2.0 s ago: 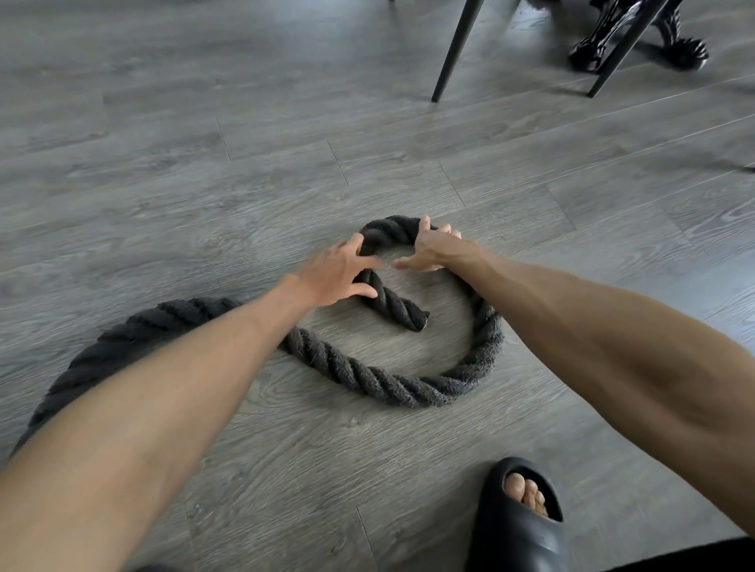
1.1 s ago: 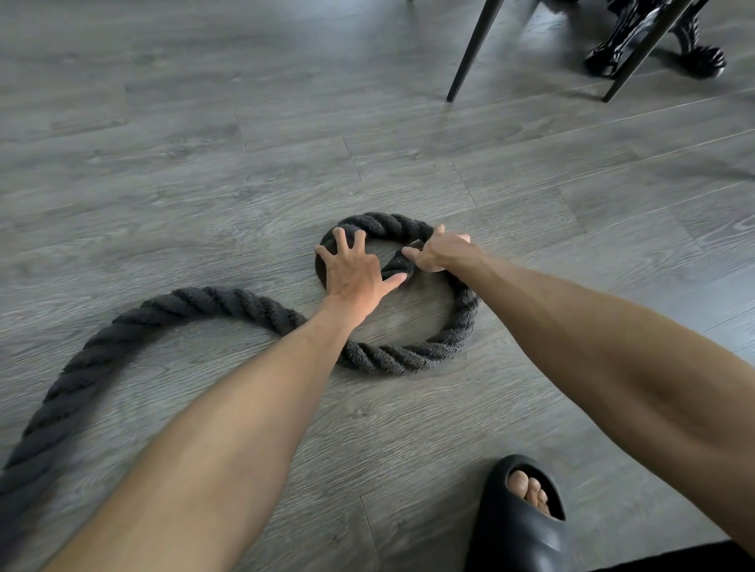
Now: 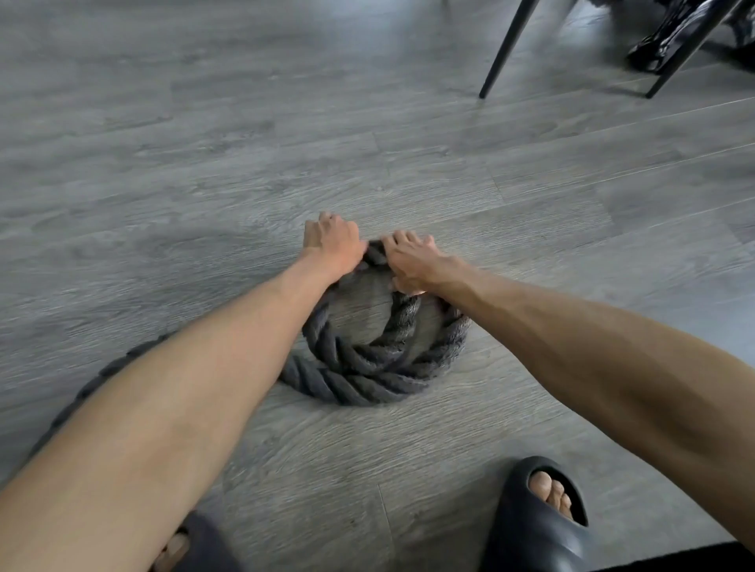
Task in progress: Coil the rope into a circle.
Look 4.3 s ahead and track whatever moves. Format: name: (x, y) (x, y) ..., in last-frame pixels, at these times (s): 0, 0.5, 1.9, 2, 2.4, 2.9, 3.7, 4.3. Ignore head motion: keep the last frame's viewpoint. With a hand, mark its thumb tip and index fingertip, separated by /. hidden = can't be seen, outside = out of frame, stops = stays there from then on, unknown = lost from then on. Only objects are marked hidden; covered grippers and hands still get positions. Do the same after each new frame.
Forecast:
thick dark gray rope: (377, 360) (358, 433) (333, 373) (324, 368) (305, 408) (273, 476) (44, 546) outside
left hand: (356, 238)/(338, 238) (289, 273)/(298, 282) (356, 333)/(356, 362) (337, 328)/(339, 351) (301, 364)/(281, 373) (248, 446)/(193, 405) outside outside
right hand: (391, 282)/(383, 241) (326, 308)/(299, 283) (376, 391)/(408, 313) (364, 390)/(418, 342) (353, 403)/(370, 333) (297, 416)/(260, 362) (118, 512)/(147, 417) (50, 488)/outside

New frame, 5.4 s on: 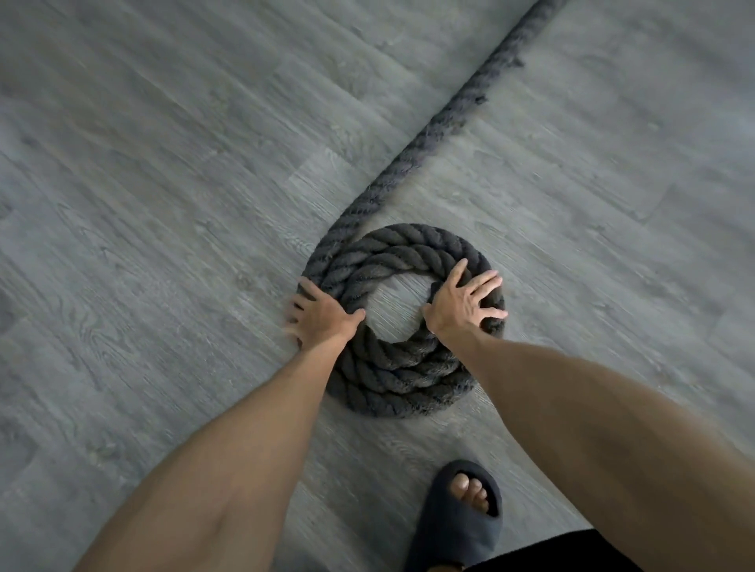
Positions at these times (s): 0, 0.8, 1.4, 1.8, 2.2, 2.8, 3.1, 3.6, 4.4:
thick dark gray rope: (401, 318) (462, 252) (458, 200) (472, 149) (496, 112) (529, 75) (540, 55) (549, 19) outside
left hand: (368, 307)/(301, 273) (459, 212)/(436, 134) (438, 171)/(394, 113) (471, 119)/(441, 58) (498, 79)/(465, 39) (517, 48)/(469, 21) (556, 12)/outside outside outside
right hand: (435, 307)/(467, 258) (478, 220)/(463, 167) (492, 214)/(553, 204) (513, 153)/(546, 118) (525, 94)/(547, 49) (563, 89)/(604, 59) (579, 60)/(608, 20) (591, 3)/outside outside

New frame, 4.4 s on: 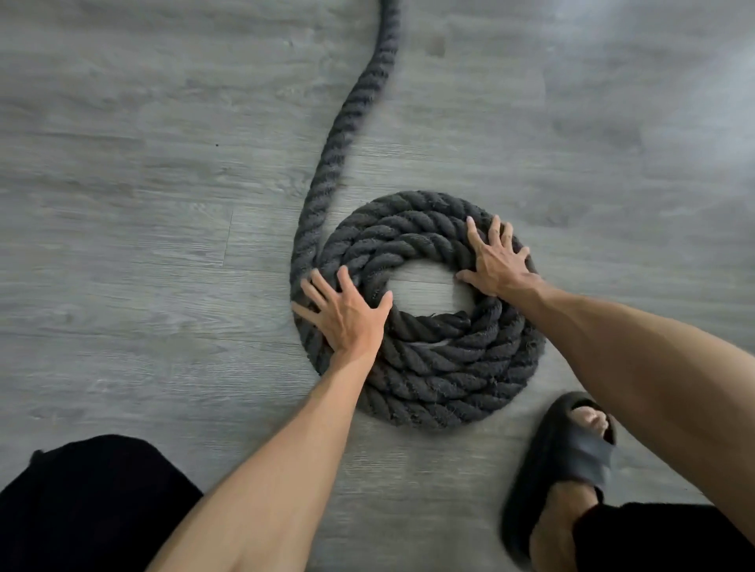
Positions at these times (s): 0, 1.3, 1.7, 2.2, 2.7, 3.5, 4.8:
thick dark gray rope: (418, 309) (442, 184) (437, 157) (411, 121) (403, 85) (418, 23) outside
left hand: (391, 290)/(340, 269) (428, 125)/(393, 97) (429, 104)/(397, 57) (386, 70)/(342, 43) (376, 39)/(350, 1) (379, 7)/outside outside
right hand: (458, 274)/(468, 218) (473, 143)/(466, 95) (458, 105)/(472, 63) (438, 108)/(473, 70) (430, 73)/(439, 27) (432, 5)/outside outside

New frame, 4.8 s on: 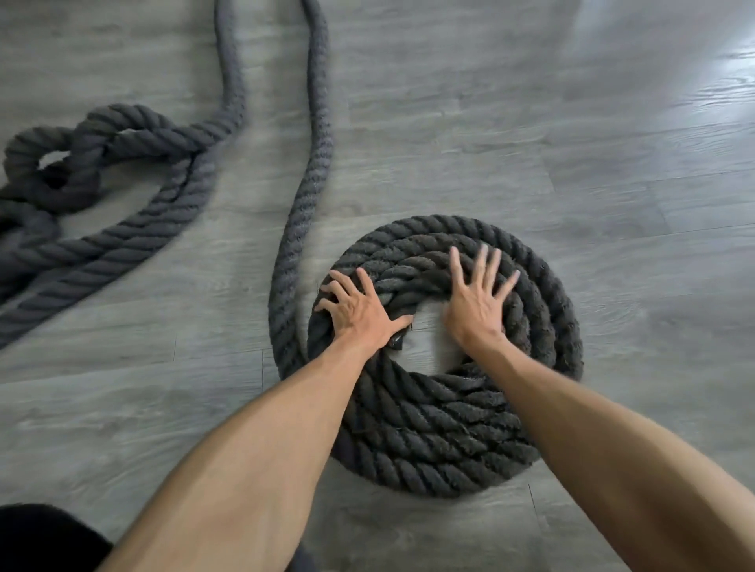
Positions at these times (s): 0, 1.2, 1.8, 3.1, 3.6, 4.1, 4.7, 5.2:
thick dark gray rope: (434, 354) (384, 234) (392, 213) (375, 136) (372, 113) (366, 71) (369, 54) (376, 36)
left hand: (412, 315)/(353, 268) (364, 220)/(297, 207) (362, 178)/(317, 145) (361, 95)/(334, 63) (348, 77)/(316, 61) (337, 46)/(293, 52) (352, 29)/outside (346, 12)/outside
right hand: (461, 311)/(463, 255) (412, 201)/(397, 155) (418, 192)/(433, 148) (412, 125)/(441, 84) (417, 98)/(434, 67) (391, 47)/(387, 14) (380, 31)/(408, 9) (380, 7)/outside

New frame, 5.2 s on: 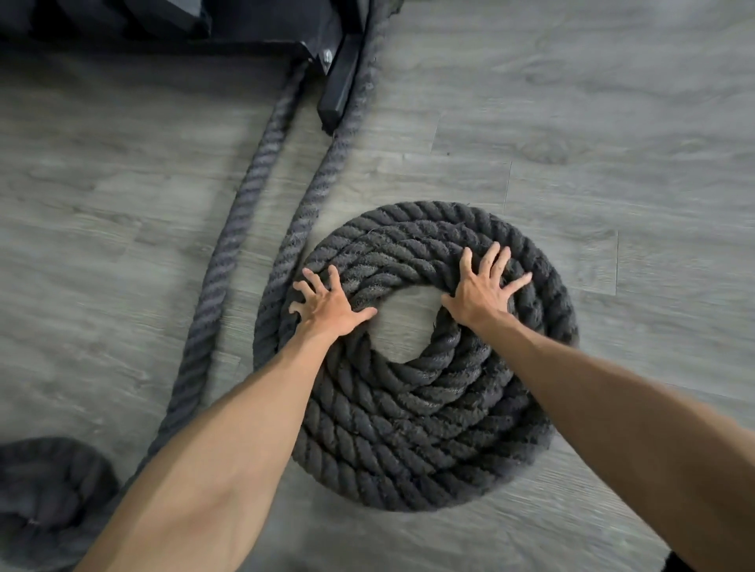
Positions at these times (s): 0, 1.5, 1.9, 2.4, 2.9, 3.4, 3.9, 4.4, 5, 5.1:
thick dark gray rope: (415, 351) (469, 283) (473, 233) (472, 216) (487, 190) (505, 167) (504, 136) (495, 117) (497, 89) (497, 81)
left hand: (377, 311)/(328, 267) (409, 209)/(376, 160) (436, 168)/(383, 139) (446, 127)/(411, 101) (462, 103)/(423, 96) (474, 83)/(428, 86) (486, 51)/(434, 71) (481, 28)/(440, 3) (466, 19)/(426, 10) (459, 11)/(429, 15)
right hand: (441, 295)/(468, 250) (477, 226)/(503, 178) (498, 157)/(493, 110) (511, 140)/(535, 93) (542, 91)/(530, 55) (538, 54)/(518, 22) (529, 17)/outside (534, 28)/outside outside outside

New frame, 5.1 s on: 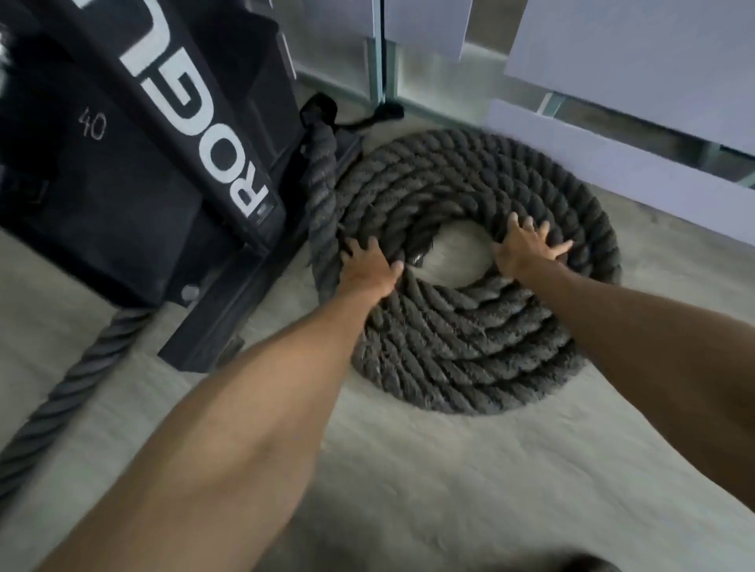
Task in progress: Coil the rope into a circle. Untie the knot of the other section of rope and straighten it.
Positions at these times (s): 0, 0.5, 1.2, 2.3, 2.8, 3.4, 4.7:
thick dark gray rope: (71, 395) (71, 395) (71, 395) outside outside outside outside
left hand: (403, 261)/(371, 239) outside unknown
right hand: (497, 250)/(512, 215) (193, 526)/(218, 508) unknown

